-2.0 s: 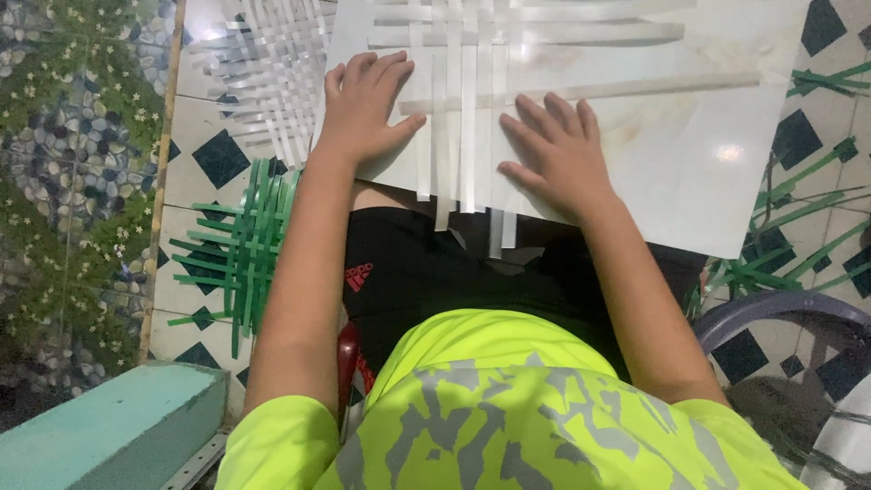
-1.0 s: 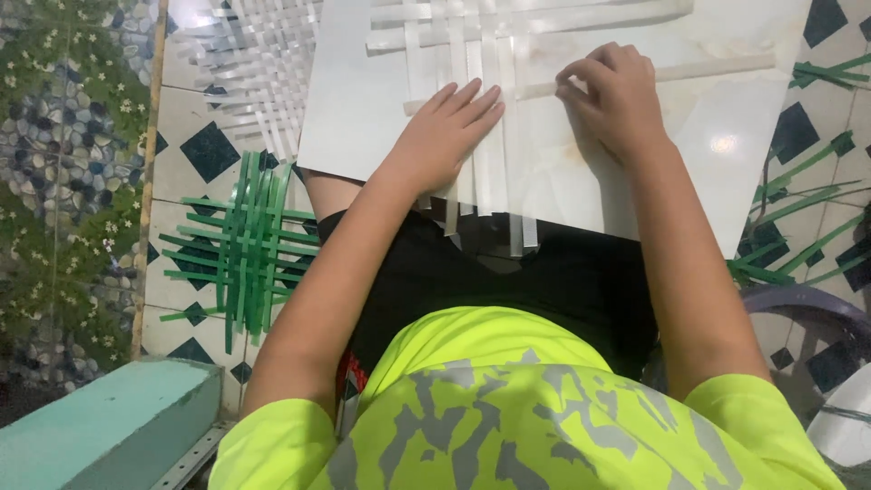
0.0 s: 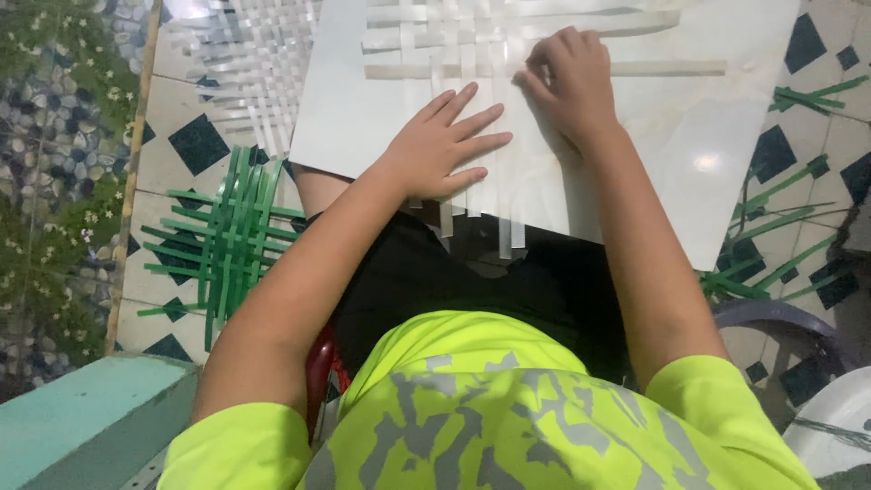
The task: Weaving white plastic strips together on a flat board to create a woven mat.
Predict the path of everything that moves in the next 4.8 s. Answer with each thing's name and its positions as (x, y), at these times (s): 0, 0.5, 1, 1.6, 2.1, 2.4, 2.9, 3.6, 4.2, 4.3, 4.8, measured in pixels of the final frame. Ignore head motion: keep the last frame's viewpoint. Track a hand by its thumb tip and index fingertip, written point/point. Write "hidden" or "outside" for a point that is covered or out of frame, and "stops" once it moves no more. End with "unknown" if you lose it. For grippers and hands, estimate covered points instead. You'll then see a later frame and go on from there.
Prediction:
long off-white plastic strip: (546, 69) (548, 63) (545, 56) (538, 56) (543, 58) (543, 58) (543, 58) (542, 60) (542, 46) (542, 43) (542, 37)
woven mat of white plastic strips: (457, 33) (457, 33) (457, 33) (457, 33) (466, 12) (464, 14) (465, 10) (462, 13) (466, 4) (466, 3) outside
left hand: (486, 171)/(512, 133) (485, 172)/(512, 139) (485, 171)/(512, 139) (395, 63)/(407, 13) (384, 42)/(391, 6) (385, 34)/(391, 8) (386, 25)/(392, 4) (393, 64)/(400, 20) (395, 41)/(399, 25) (395, 41)/(399, 24) (403, 52)/(398, 22)
right hand: (519, 75)/(536, 70) (526, 71)/(541, 60) (523, 59)/(546, 53) (547, 42)/(551, 26) (553, 35)/(554, 15) (552, 35)/(555, 24) (553, 29)/(554, 23) (544, 66)/(540, 58) (547, 53)/(541, 43) (547, 49)/(541, 40) (534, 43)/(527, 7)

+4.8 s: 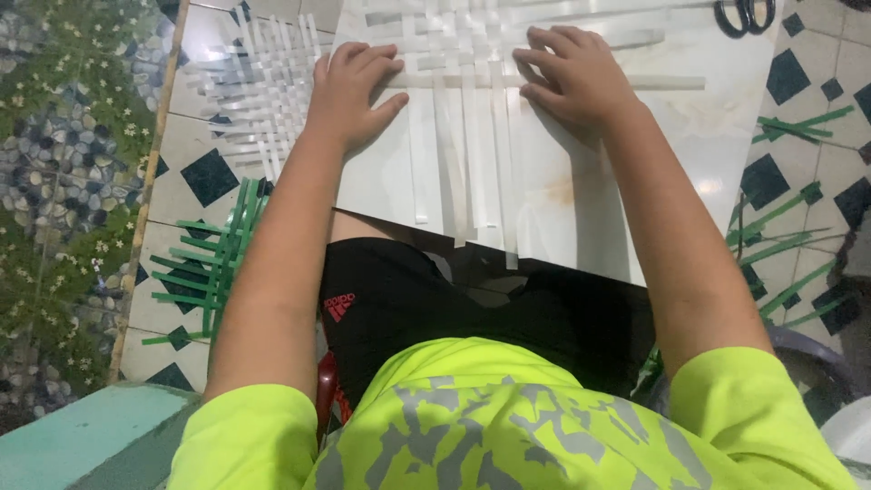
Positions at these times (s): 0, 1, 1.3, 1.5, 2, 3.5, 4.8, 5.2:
woven mat of white plastic strips: (460, 49) (458, 42) (460, 38) (460, 38) (458, 41) (460, 26) stops
left hand: (404, 97)/(400, 70) (401, 89)/(399, 67) (400, 92)/(403, 49) (403, 88)/(408, 49) (422, 92)/(397, 24) (422, 93)/(416, 16) (441, 155)/(445, 120) (445, 161)/(445, 126)
right hand: (526, 87)/(519, 55) (520, 78)/(525, 61) (515, 83)/(520, 43) (513, 88)/(516, 43) (509, 87)/(514, 43) (507, 86)/(510, 35) (499, 199)/(504, 166) (501, 201)/(506, 168)

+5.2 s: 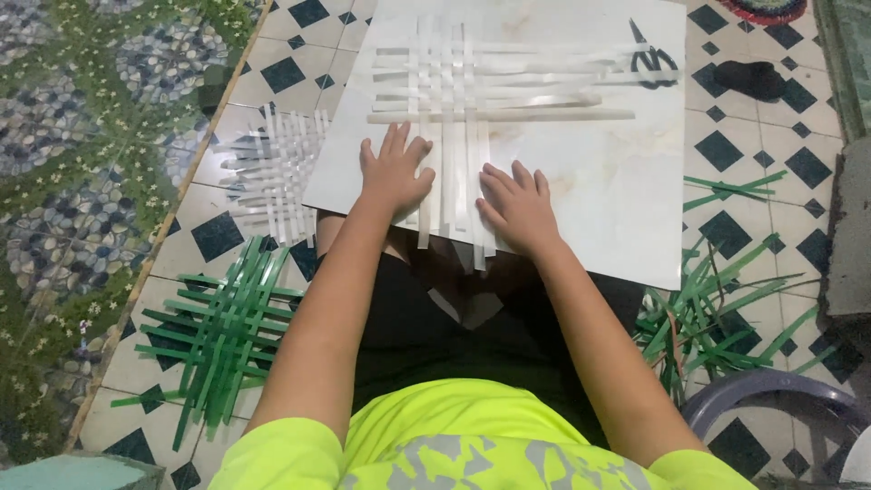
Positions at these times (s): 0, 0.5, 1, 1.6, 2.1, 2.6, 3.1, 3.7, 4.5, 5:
left hand: (428, 170)/(429, 148) (427, 166)/(427, 145) (421, 164)/(433, 134) (436, 154)/(433, 130) (442, 148)/(435, 127) (438, 147)/(435, 122) (439, 151)/(437, 125) (437, 150)/(435, 125) (434, 156)/(433, 129) (441, 151)/(438, 129)

